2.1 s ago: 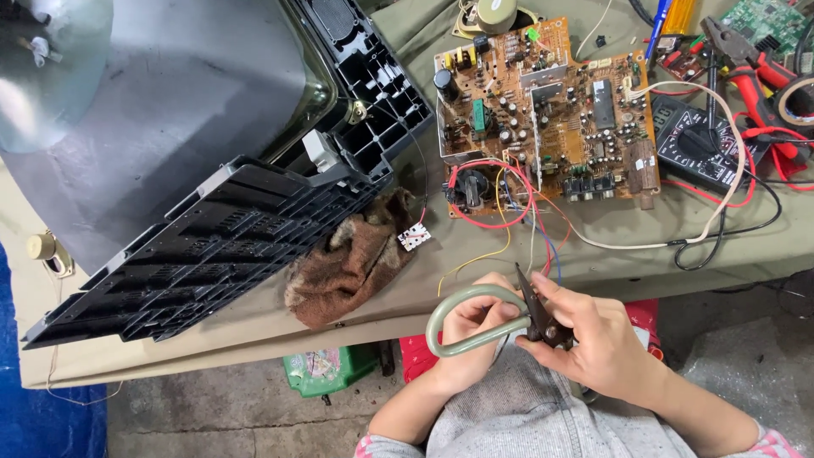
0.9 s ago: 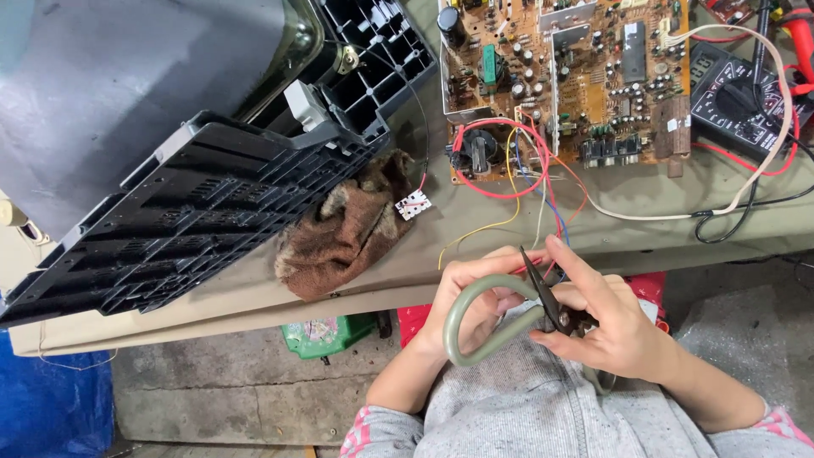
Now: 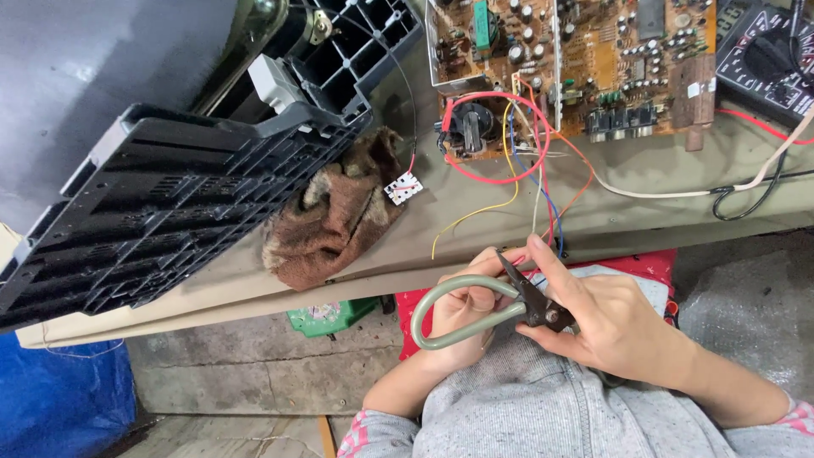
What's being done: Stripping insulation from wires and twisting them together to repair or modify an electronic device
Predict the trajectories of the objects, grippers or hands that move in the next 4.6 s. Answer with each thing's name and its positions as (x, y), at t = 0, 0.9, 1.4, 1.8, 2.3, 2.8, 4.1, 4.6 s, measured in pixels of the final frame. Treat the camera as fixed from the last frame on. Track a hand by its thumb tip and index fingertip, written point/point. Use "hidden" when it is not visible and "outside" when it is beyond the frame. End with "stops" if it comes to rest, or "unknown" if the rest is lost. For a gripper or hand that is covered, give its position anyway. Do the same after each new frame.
left hand: (477, 289)/(528, 252) (477, 296)/(516, 288) (480, 295)/(513, 292) (479, 299)/(510, 298) (481, 302)/(511, 299) (480, 302)/(506, 300) (491, 309)/(508, 298) (492, 295)/(519, 280)
right hand: (520, 327)/(537, 247) (518, 328)/(536, 264) (517, 330)/(531, 267) (515, 332)/(528, 271) (516, 334)/(528, 276) (515, 332)/(524, 278) (516, 336)/(526, 278) (522, 332)/(537, 264)

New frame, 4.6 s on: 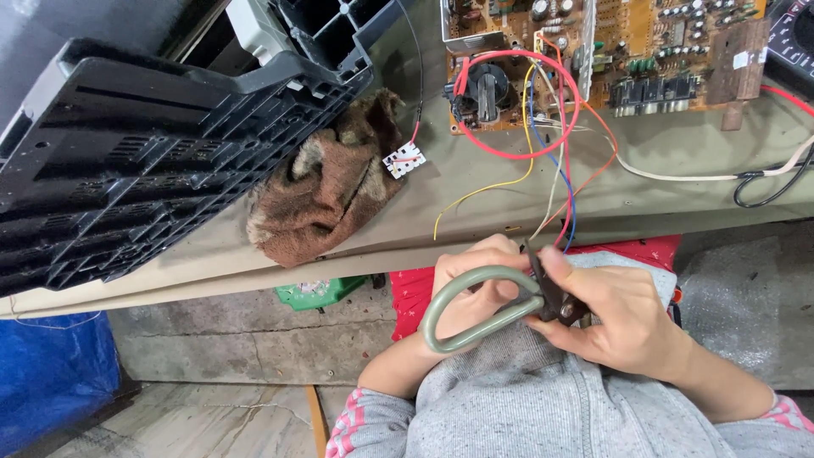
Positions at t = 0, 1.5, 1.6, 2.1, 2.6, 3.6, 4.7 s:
scissors with green loop handles: (556, 305) (557, 307) (557, 307) (556, 311) (556, 312) (568, 304) (635, 275)
left hand: (509, 286)/(536, 268) (511, 288)/(534, 265) (512, 286)/(542, 255) (509, 295)/(539, 257) (507, 301)/(524, 275) (509, 271)/(546, 230) (515, 258)/(526, 253)
right hand: (532, 322)/(556, 252) (528, 325)/(556, 248) (531, 325)/(563, 244) (532, 332)/(560, 242) (530, 336)/(553, 252) (538, 318)/(571, 228) (628, 301)/(632, 217)

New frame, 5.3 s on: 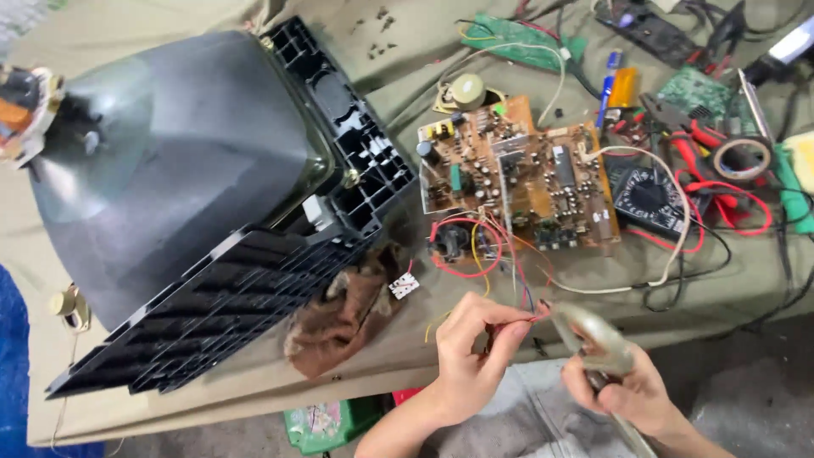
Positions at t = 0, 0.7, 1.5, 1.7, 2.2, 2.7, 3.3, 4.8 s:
scissors with green loop handles: (603, 373) (522, 385) (525, 389) (524, 382) (523, 386) (528, 388) (522, 383) (521, 389)
bunch of thin colored wires: (523, 282) (484, 301) (474, 303) (475, 299) (485, 297) (492, 295) (489, 295) (475, 301)
left hand: (521, 323)/(527, 322) (476, 357)/(486, 355) (469, 356)/(468, 353) (466, 351)/(471, 338) (469, 352)/(478, 349) (463, 360)/(477, 354) (465, 351)/(469, 351) (461, 377)/(477, 368)
right hand: (607, 397)/(563, 314) (503, 401)/(504, 327) (516, 404)/(497, 326) (509, 400)/(495, 322) (504, 406)/(498, 317) (511, 410)/(498, 331) (507, 404)/(493, 328) (505, 413)/(493, 339)

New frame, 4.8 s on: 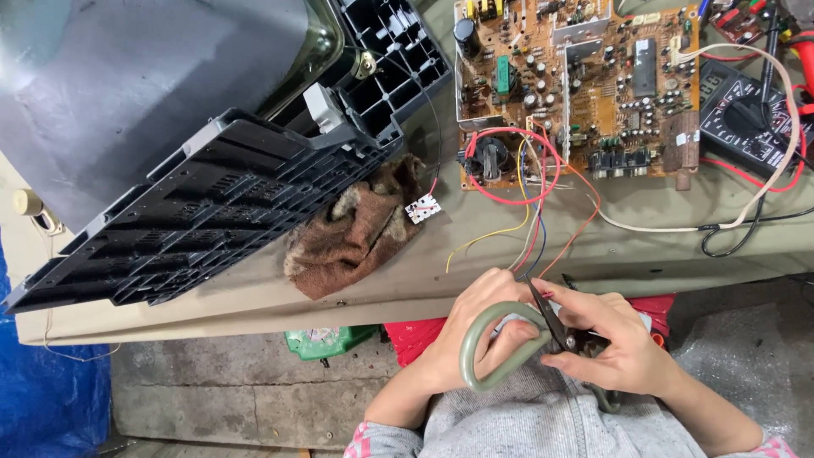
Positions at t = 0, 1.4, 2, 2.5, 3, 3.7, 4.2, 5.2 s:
scissors with green loop handles: (568, 341) (570, 353) (562, 354) (561, 357) (559, 349) stops
bunch of thin colored wires: (537, 238) (554, 236) (557, 237) (558, 240) (552, 234) (563, 237) stops
left hand: (526, 327)/(531, 315) (525, 338)/(524, 319) (517, 346)/(510, 324) (524, 341)/(522, 335) (522, 333)/(527, 312) (522, 330)/(520, 329) (526, 315)/(529, 323) (511, 329)/(516, 318)
right hand: (544, 363)/(543, 283) (544, 372)/(539, 291) (535, 378)/(527, 294) (535, 375)/(527, 303) (535, 369)/(538, 276) (534, 367)/(534, 289) stops

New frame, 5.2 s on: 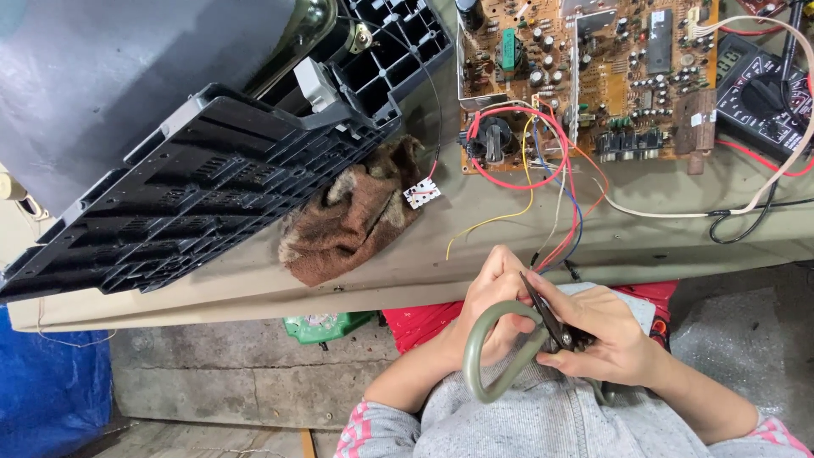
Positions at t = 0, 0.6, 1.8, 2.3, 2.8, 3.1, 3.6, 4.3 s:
scissors with green loop handles: (563, 337) (605, 324) (617, 312) (603, 325) (597, 330) (606, 312) (611, 315) (622, 336)
bunch of thin colored wires: (570, 226) (566, 220) (558, 221) (563, 220) (558, 221) (556, 221) (552, 226) (561, 220)
left hand: (516, 322)/(520, 309) (512, 289)/(532, 290) (524, 283)/(537, 286) (523, 290)/(515, 269) (469, 271)/(475, 265) (438, 237)/(428, 254) (534, 298)/(532, 286) (519, 280)/(524, 282)
right hand: (537, 355)/(534, 276) (587, 335)/(564, 262) (643, 309)/(550, 273) (629, 326)/(537, 291) (616, 331)/(528, 293) (631, 308)/(537, 279) (633, 315)/(544, 271) (623, 356)/(545, 267)

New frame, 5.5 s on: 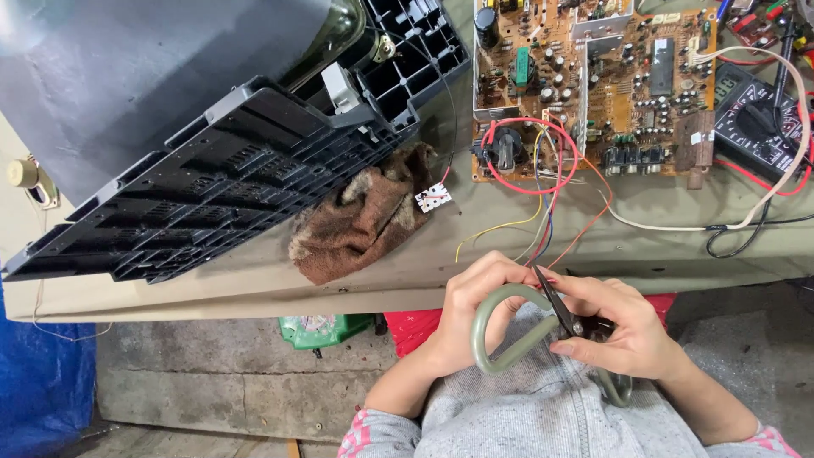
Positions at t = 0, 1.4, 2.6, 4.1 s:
scissors with green loop handles: (574, 327) (576, 334) (598, 310) (622, 260)
left hand: (519, 289)/(534, 283) (533, 300)/(542, 292) (545, 326)/(543, 319) (506, 274)/(519, 289)
right hand: (552, 347)/(544, 273) (561, 356)/(561, 284) (577, 328)/(587, 268) (602, 335)/(596, 292)

